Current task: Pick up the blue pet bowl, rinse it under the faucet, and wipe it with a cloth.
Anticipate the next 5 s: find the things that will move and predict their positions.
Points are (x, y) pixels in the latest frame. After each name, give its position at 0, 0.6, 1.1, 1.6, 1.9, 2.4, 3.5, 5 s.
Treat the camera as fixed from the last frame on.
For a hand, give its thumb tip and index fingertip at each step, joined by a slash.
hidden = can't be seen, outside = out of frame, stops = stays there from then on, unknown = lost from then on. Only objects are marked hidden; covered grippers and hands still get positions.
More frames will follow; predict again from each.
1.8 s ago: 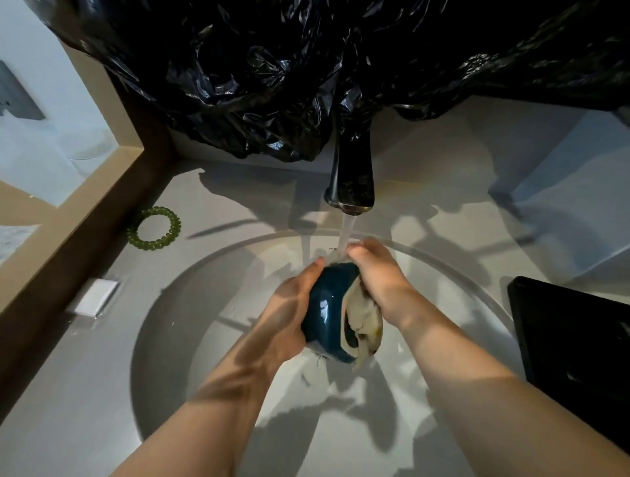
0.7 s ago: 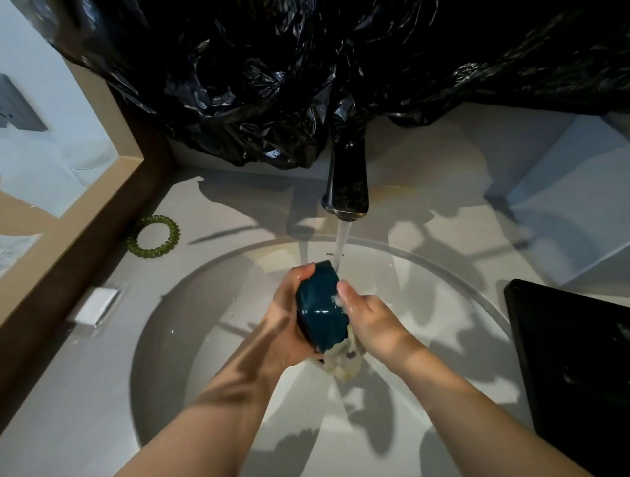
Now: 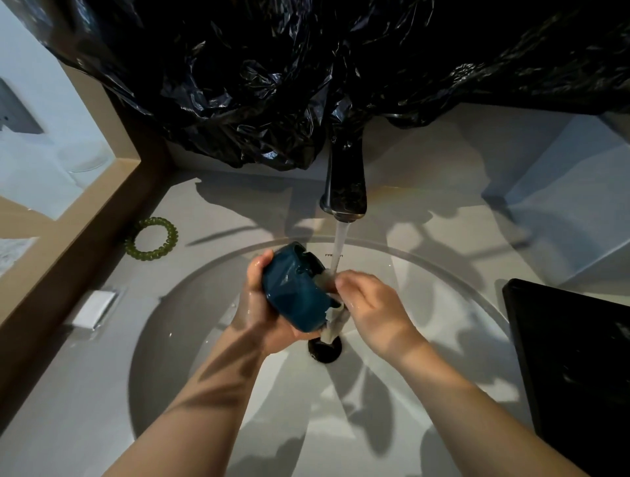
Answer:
teal faceted ceramic bowl: (297, 288) (314, 297) (320, 299) (327, 305) (317, 301) (326, 305) (328, 304) (341, 296)
cream spotted cloth: (334, 310) (348, 281) (340, 268) (350, 273) hidden hidden (344, 269) (363, 270)
left hand: (279, 249)/(320, 271) (298, 258)/(336, 275) (309, 261)/(342, 276) (326, 261)/(351, 280) (306, 258)/(340, 280) (318, 261)/(351, 287) (327, 260)/(323, 267) (362, 300)/(334, 251)
right hand: (335, 271)/(321, 280) (346, 269)/(357, 253) (325, 268)/(310, 281) (340, 286)/(325, 285) (321, 284)/(303, 274) (329, 283)/(312, 272) (346, 242)/(320, 263) (341, 263)/(333, 263)

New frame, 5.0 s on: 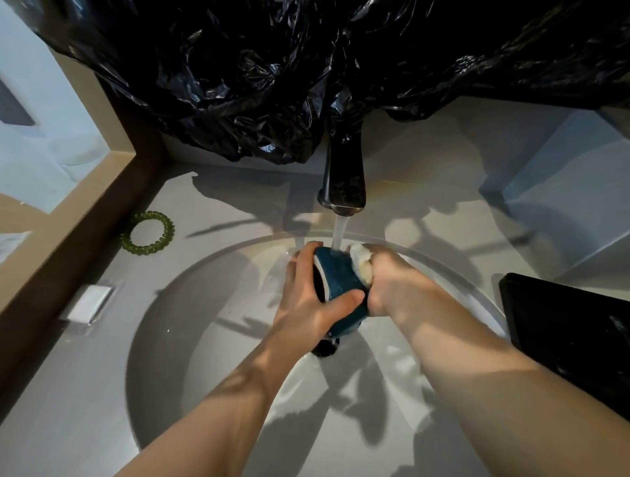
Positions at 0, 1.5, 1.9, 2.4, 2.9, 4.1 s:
teal faceted ceramic bowl: (340, 290) (330, 300) (321, 310) (296, 308) (310, 318) (365, 339)
cream spotted cloth: (361, 265) (356, 294) (344, 304) (373, 315) (378, 354) (457, 355)
left hand: (361, 294)/(332, 245) (334, 267)/(334, 268) (329, 287)/(312, 273) (301, 310)/(286, 271) (296, 331)/(312, 275) (356, 318)/(353, 306)
right hand: (339, 257)/(330, 258) (334, 311)/(327, 314) (354, 303)/(346, 299) (373, 278)/(358, 299) (369, 335)/(380, 332) (437, 320)/(455, 319)

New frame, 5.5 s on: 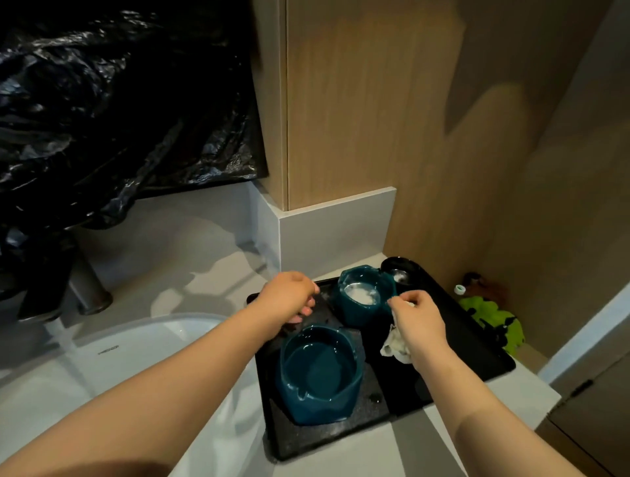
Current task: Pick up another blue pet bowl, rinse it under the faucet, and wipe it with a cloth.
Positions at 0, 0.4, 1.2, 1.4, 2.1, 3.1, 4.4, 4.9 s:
teal faceted ceramic bowl: (364, 295) (364, 299) (200, 302) (120, 355) (101, 386) (104, 410) (99, 420) (94, 418)
cream spotted cloth: (397, 341) (396, 329) (248, 332) (171, 383) (147, 388) (177, 406) (130, 382) (108, 396)
left hand: (312, 290)/(319, 293) (348, 288)/(344, 290) (177, 302)/(182, 292) (91, 359)/(97, 349) (75, 396)/(85, 385) (80, 415)/(80, 414) (75, 417)/(53, 419) (78, 409)/(61, 408)
right hand: (391, 295)/(393, 297) (383, 287)/(387, 287) (229, 280)/(225, 286) (149, 329)/(146, 336) (132, 345)/(135, 358) (167, 384)/(173, 395) (132, 352)/(138, 361) (125, 367)/(130, 369)

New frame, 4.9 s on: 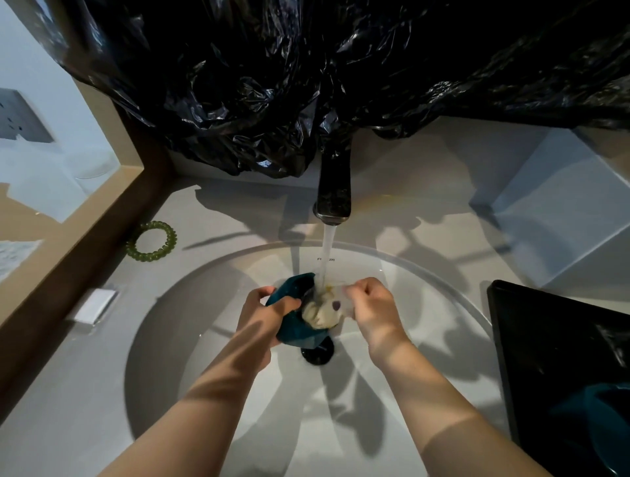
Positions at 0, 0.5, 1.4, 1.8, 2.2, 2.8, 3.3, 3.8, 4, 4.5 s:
teal faceted ceramic bowl: (298, 311) (307, 312) (303, 300) (307, 302) (303, 303) (305, 300) (304, 301) (309, 305) (308, 302) (305, 319)
cream spotted cloth: (327, 307) (340, 289) (333, 305) (346, 314) (328, 302) (334, 298) (331, 315) (340, 317) (336, 334) (358, 286)
left hand: (298, 301)/(281, 290) (303, 297)/(286, 289) (297, 294)/(282, 287) (297, 293)/(283, 285) (302, 300)/(285, 283) (305, 298)/(289, 280) (309, 294)/(289, 273) (308, 298)/(293, 275) (304, 294)/(288, 276) (304, 298)/(283, 287)
right hand: (344, 288)/(353, 294) (349, 238)/(359, 242) (333, 311)/(317, 295) (360, 278)/(367, 277) (329, 306)/(348, 292) (341, 295)/(356, 282) (329, 301)/(344, 284) (337, 295)/(349, 288) (327, 303)/(347, 305) (343, 247)/(356, 251)

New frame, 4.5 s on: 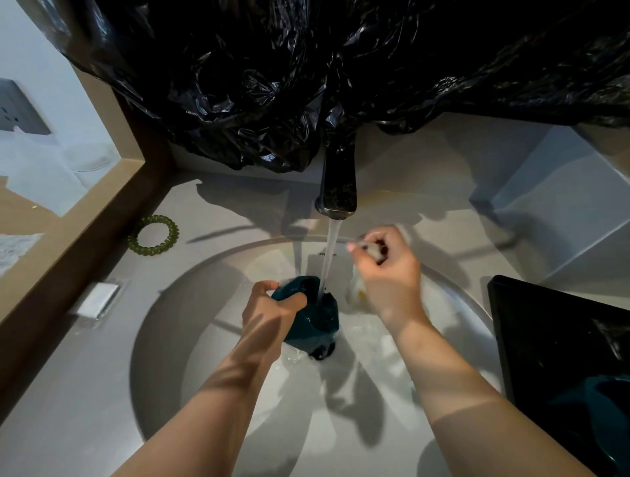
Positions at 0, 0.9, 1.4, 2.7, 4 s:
teal faceted ceramic bowl: (307, 314) (318, 291) (332, 343) (321, 302) (324, 310)
cream spotted cloth: (362, 280) (332, 313) (324, 299) (342, 320) (351, 295)
left hand: (307, 293)/(286, 282) (316, 292)/(300, 263) (333, 316)/(335, 309) (319, 292)/(314, 266) (323, 298)/(317, 294)
right hand: (347, 242)/(360, 246) (320, 311)/(313, 305) (323, 301)/(329, 301) (336, 310)/(322, 313) (343, 289)/(336, 295)

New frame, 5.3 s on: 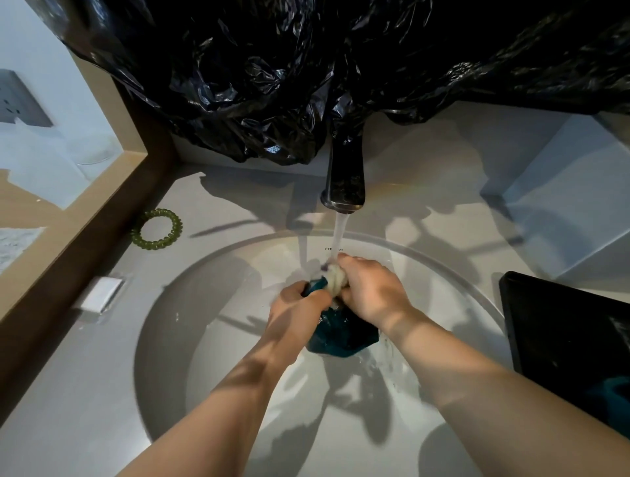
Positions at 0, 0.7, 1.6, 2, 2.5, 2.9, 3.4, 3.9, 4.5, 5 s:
teal faceted ceramic bowl: (339, 323) (330, 333) (336, 327) (310, 304) (323, 296) (321, 300) (312, 296) (314, 296) (319, 307) (321, 313)
cream spotted cloth: (336, 280) (339, 297) (349, 294) (344, 283) (314, 325) (314, 318) (328, 281) (335, 271) (335, 286) (321, 296)
left hand: (328, 297)/(327, 299) (326, 309)/(323, 308) (337, 306)/(333, 301) (307, 281)/(299, 285) (310, 290)/(313, 290) (312, 273)/(309, 288) (314, 273)/(312, 279) (318, 269)/(314, 277) (321, 280)/(316, 284) (327, 285)/(322, 292)
right hand: (339, 286)/(329, 272) (347, 298)/(342, 294) (356, 305)/(356, 302) (338, 278)/(337, 259) (300, 293)/(306, 281) (292, 314)/(319, 330) (311, 293)/(308, 281) (313, 282)/(315, 292) (288, 323)/(309, 299) (281, 349)/(294, 329)

